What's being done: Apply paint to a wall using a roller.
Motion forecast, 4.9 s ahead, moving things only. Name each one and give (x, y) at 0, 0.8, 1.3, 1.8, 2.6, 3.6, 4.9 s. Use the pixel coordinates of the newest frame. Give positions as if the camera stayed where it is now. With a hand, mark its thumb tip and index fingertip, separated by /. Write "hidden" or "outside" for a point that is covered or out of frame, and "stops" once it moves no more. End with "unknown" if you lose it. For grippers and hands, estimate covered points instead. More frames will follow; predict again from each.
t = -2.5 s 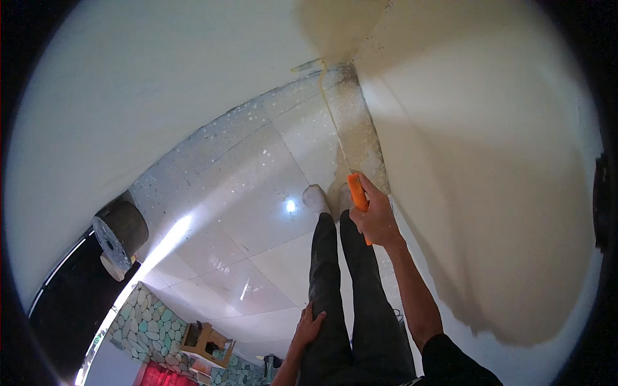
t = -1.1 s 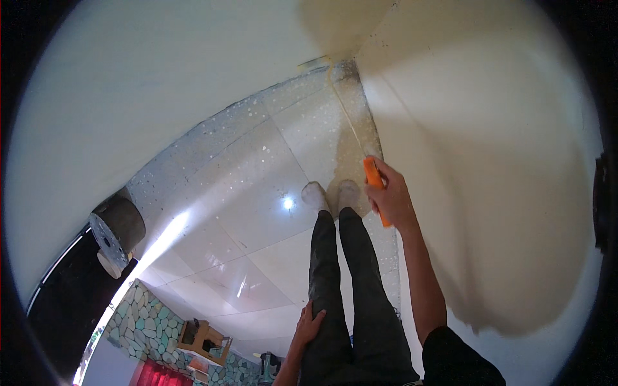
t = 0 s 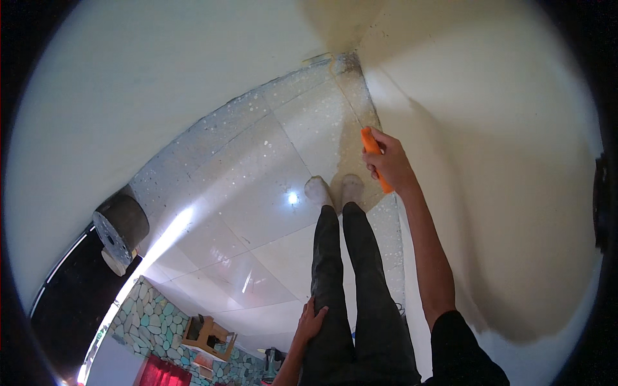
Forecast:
paint roller with orange handle: (367, 134) (354, 134) (351, 135) (367, 137) (370, 146) (369, 125) (378, 142)
right hand: (361, 157)/(358, 136) (352, 158)/(348, 136) (347, 157)/(342, 138) (363, 154)/(360, 135) (365, 159)/(362, 150) (363, 147)/(360, 129) (376, 172)/(374, 139)

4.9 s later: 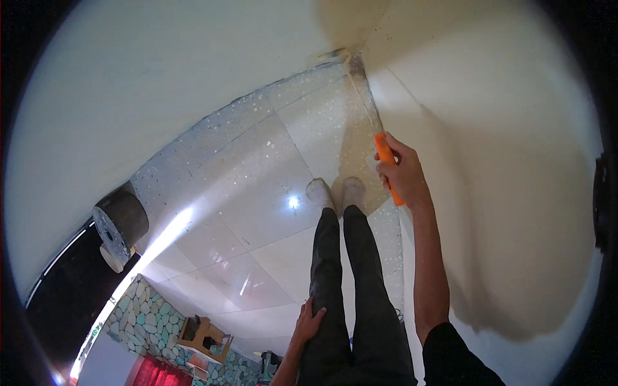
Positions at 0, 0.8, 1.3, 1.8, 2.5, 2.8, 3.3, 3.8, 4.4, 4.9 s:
paint roller with orange handle: (380, 141) (373, 167) (367, 179) (368, 161) (352, 166) (350, 125) (348, 125) (369, 142) (372, 130) (379, 136)
right hand: (378, 171)/(377, 139) (369, 206)/(371, 165) (364, 212)/(367, 169) (361, 195)/(362, 158) (345, 192)/(346, 161) (344, 146)/(341, 130) (344, 145)/(339, 133) (366, 163)/(365, 138) (366, 153)/(363, 130) (379, 158)/(375, 133)

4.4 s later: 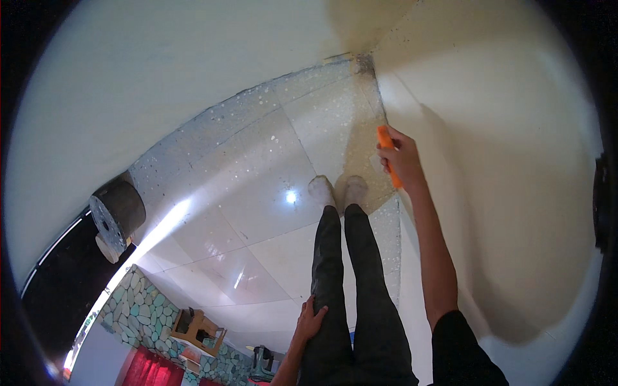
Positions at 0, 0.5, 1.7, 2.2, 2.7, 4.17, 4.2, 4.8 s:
paint roller with orange handle: (382, 132) (390, 139) (402, 133) (407, 134) (416, 146) (402, 165) (399, 159) (393, 136)
right hand: (375, 155)/(373, 131) (388, 161)/(385, 136) (399, 157)/(397, 130) (404, 158)/(401, 136) (410, 170)/(405, 141) (398, 183)/(397, 157) (397, 180)/(395, 154) (389, 157)/(388, 132)

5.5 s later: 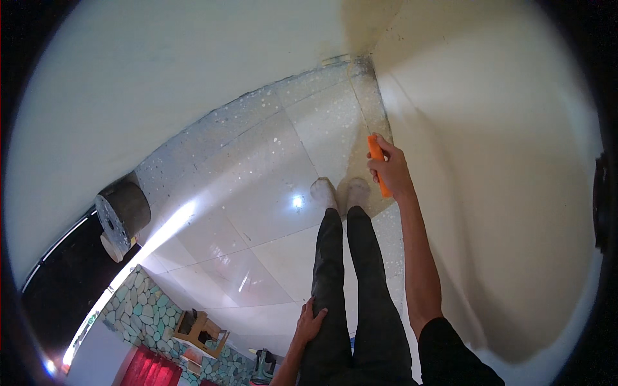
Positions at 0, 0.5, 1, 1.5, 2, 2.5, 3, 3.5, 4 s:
paint roller with orange handle: (373, 141) (367, 128) (358, 127) (377, 135) (372, 126) (378, 120) (381, 121) (397, 130) (400, 132)
right hand: (368, 166)/(369, 139) (361, 149)/(360, 124) (352, 145)/(349, 130) (370, 149)/(371, 133) (367, 137)/(367, 126) (370, 135)/(367, 122) (374, 136)/(372, 121) (393, 151)/(393, 127) (398, 151)/(397, 128)

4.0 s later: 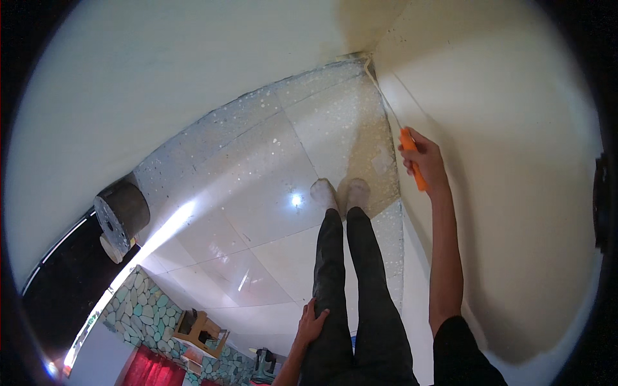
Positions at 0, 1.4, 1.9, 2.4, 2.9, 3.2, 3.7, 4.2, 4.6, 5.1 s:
paint roller with orange handle: (406, 135) (401, 144) (391, 138) (391, 160) (378, 164) (379, 164) (382, 169) (376, 165) (370, 166) (386, 241)
right hand: (403, 154)/(402, 130) (397, 165)/(395, 138) (390, 164)/(388, 136) (389, 183)/(390, 153) (375, 188)/(377, 155) (377, 189)/(379, 156) (377, 193)/(379, 159) (371, 188)/(373, 156) (361, 184)/(360, 168) (380, 247)/(387, 251)

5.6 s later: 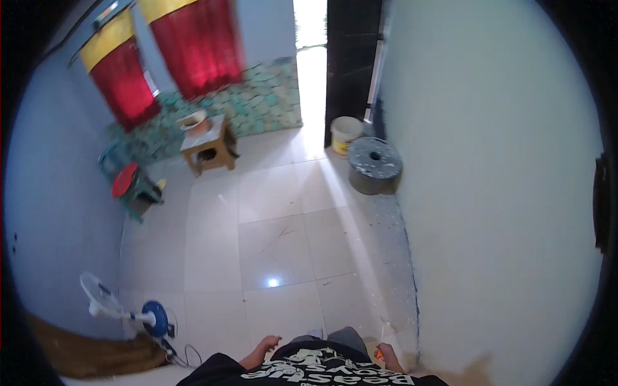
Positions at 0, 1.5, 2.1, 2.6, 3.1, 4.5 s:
paint roller with orange handle: (380, 353) (279, 211) (236, 157) (197, 107) (182, 98) (186, 100)
left hand: (279, 342)/(280, 341) (210, 246)/(213, 251) (185, 206)/(188, 211) (173, 174)/(174, 179) (179, 134)/(177, 132) (180, 130)/(183, 128)
right hand: (374, 346)/(373, 348) (275, 213)/(278, 215) (235, 157)/(234, 158) (195, 106)/(200, 108) (182, 95)/(184, 100) (185, 100)/(186, 100)

